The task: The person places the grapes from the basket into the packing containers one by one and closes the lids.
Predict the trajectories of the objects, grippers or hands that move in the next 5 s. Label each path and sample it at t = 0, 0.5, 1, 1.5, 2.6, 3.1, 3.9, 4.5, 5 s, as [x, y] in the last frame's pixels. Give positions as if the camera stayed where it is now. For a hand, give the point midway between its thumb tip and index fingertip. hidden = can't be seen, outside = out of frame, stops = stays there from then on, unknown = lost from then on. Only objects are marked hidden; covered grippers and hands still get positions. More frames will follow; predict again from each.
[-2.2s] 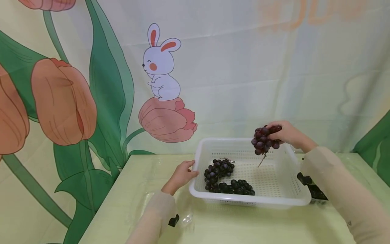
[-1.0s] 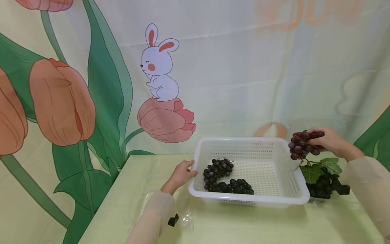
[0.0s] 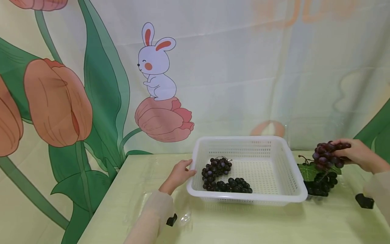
red grape bunch: [329, 155] [338, 166] [346, 172] [347, 177] hidden [342, 180] [342, 179] [345, 182] [345, 182]
right hand: [308, 146] [316, 154] [323, 160] [326, 164] unknown

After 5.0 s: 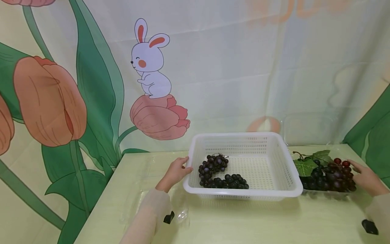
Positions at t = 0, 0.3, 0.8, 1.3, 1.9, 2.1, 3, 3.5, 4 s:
red grape bunch: [339, 176] [339, 176] [339, 176] [345, 183] [349, 188] [351, 190] [353, 195] stops
clear plastic clamshell container: [322, 178] [322, 179] [324, 181] [327, 185] [331, 189] [332, 191] [333, 194] stops
left hand: [187, 157] [187, 157] [187, 157] [187, 157] [187, 157] [187, 158] [188, 160] [199, 158] [225, 166]
right hand: [331, 162] [331, 163] [333, 165] [337, 169] [340, 175] [342, 177] [343, 183] unknown

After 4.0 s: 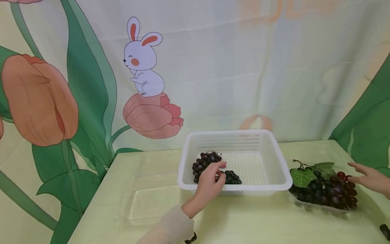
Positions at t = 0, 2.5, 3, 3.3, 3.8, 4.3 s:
left hand: [218, 163] [276, 190] stops

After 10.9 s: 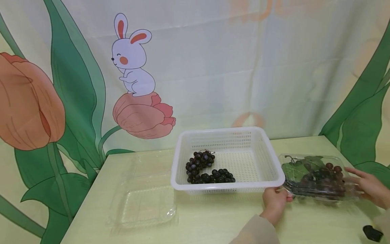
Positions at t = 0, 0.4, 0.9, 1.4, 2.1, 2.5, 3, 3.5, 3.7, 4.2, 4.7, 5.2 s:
red grape bunch: [330, 181] [330, 181] [330, 181] [329, 179] [326, 177] [322, 172] stops
clear plastic clamshell container: [316, 179] [317, 179] [316, 179] [315, 178] [312, 176] stops
left hand: [272, 182] [271, 182] [271, 181] [272, 182] [273, 180] [273, 182] [270, 183] [268, 186] [265, 189] [261, 191] [252, 186] [239, 172]
right hand: [325, 164] [328, 171] [330, 179] [329, 178] [328, 174] [326, 172] [326, 157] [314, 149] [310, 148] [291, 145] [271, 143] [261, 146]

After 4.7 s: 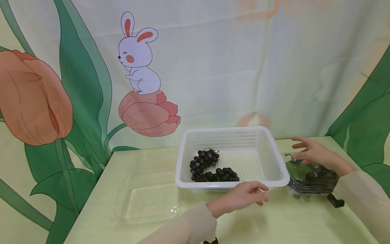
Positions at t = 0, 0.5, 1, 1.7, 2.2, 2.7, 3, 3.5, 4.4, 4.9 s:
left hand: [256, 185] [243, 171] [225, 159] [215, 155] [215, 163] [214, 166] [215, 166] stops
right hand: [275, 143] [266, 146] [263, 148] stops

